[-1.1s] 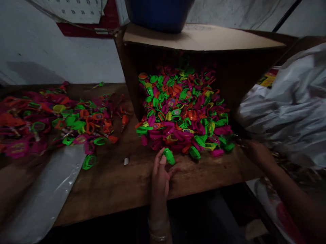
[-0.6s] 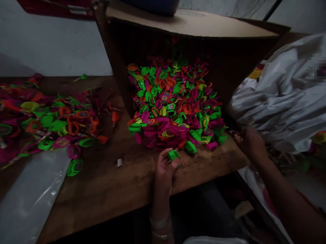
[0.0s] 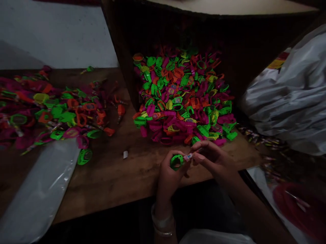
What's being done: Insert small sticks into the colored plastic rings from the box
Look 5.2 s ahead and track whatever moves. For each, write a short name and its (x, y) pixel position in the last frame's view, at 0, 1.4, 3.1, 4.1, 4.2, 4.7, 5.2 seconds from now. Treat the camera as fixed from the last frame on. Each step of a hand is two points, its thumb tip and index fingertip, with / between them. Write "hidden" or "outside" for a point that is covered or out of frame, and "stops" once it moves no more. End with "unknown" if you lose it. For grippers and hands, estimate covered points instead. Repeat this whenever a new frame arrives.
green plastic ring: (177, 161) (241, 209) hidden hidden hidden hidden hidden
small wrapped stick: (189, 157) (268, 210) hidden hidden hidden hidden hidden
pink plastic ring: hidden hidden (155, 133) (200, 167) (200, 167) (197, 167) (218, 180)
small wrapped stick: hidden hidden hidden hidden hidden (250, 135) (231, 165)
left hand: (193, 161)/(184, 158) (270, 209)/(245, 201) (161, 136)/(156, 141) (204, 167)/(195, 161) (198, 165)/(192, 160) (195, 166)/(195, 158) (224, 184)/(210, 168)
right hand: (193, 154)/(194, 149) (278, 213)/(273, 216) (255, 137)/(249, 135) (251, 143)/(247, 143) (250, 144)/(246, 144) (243, 141)/(242, 137) (232, 170)/(227, 162)

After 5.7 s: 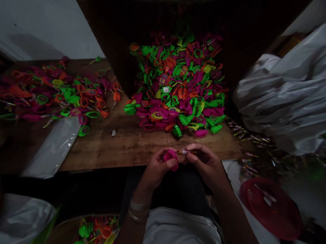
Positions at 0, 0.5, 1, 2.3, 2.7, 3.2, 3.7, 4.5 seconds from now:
pink plastic ring: (171, 159) (170, 164) (163, 159) hidden hidden hidden hidden hidden
small wrapped stick: (184, 152) (182, 161) (174, 158) hidden hidden hidden hidden hidden
pink plastic ring: hidden hidden hidden (141, 116) (144, 136) (153, 146) (162, 156) (166, 159)
small wrapped stick: hidden hidden hidden hidden hidden hidden (173, 161) (183, 155)
left hand: (177, 161)/(174, 151) (180, 167)/(178, 161) (176, 160)/(172, 162) (141, 123)/(139, 123) (140, 140)/(140, 137) (151, 141)/(148, 144) (163, 150)/(164, 141) (168, 152)/(171, 150)
right hand: (188, 154)/(187, 150) (188, 160)/(186, 159) (182, 161)/(174, 164) (226, 143)/(223, 140) (234, 128)/(233, 134) (205, 139)/(202, 139) (171, 165)/(165, 165) (183, 160)/(176, 152)

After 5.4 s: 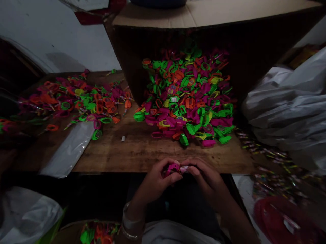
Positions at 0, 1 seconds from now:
small wrapped stick: (184, 169) (183, 161)
left hand: (182, 176)/(179, 168) (183, 171)/(178, 159)
right hand: (190, 167)/(181, 166) (188, 159)/(184, 159)

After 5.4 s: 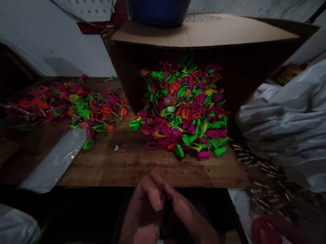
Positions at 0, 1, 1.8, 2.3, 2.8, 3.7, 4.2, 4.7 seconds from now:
left hand: (144, 211)/(154, 211) (140, 223)/(149, 214) (141, 218)/(150, 191) (139, 215)/(150, 187) (143, 218)/(154, 193) (137, 227)/(154, 196) (142, 222)/(152, 197) (146, 219)/(157, 193)
right hand: (177, 216)/(168, 190) (182, 225)/(181, 191) (186, 212)/(197, 181) (186, 208)/(191, 177) (166, 225)/(186, 179) unknown

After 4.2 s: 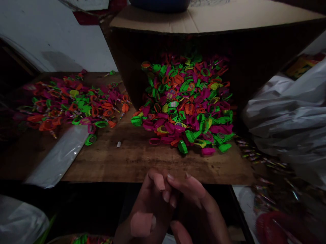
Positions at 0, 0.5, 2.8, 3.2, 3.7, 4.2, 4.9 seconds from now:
left hand: (149, 224)/(158, 197) (153, 222)/(163, 193) (167, 228)/(174, 201) (166, 223)/(173, 198) (165, 224)/(168, 201) (168, 227)/(166, 202) (161, 219)/(161, 199)
right hand: (170, 225)/(189, 181) (185, 214)/(194, 172) unknown

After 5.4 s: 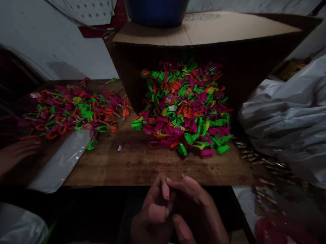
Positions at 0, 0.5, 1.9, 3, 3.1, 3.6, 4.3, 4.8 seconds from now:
left hand: (163, 218)/(164, 198) (175, 200)/(171, 190) (163, 168)/(160, 167) (154, 190)/(159, 163) (153, 189)/(160, 162) (154, 188)/(160, 161) stops
right hand: (179, 218)/(184, 181) (180, 206)/(185, 175) (166, 181)/(167, 153) (181, 192)/(199, 158) (187, 182)/(207, 150) (172, 195)/(191, 155) stops

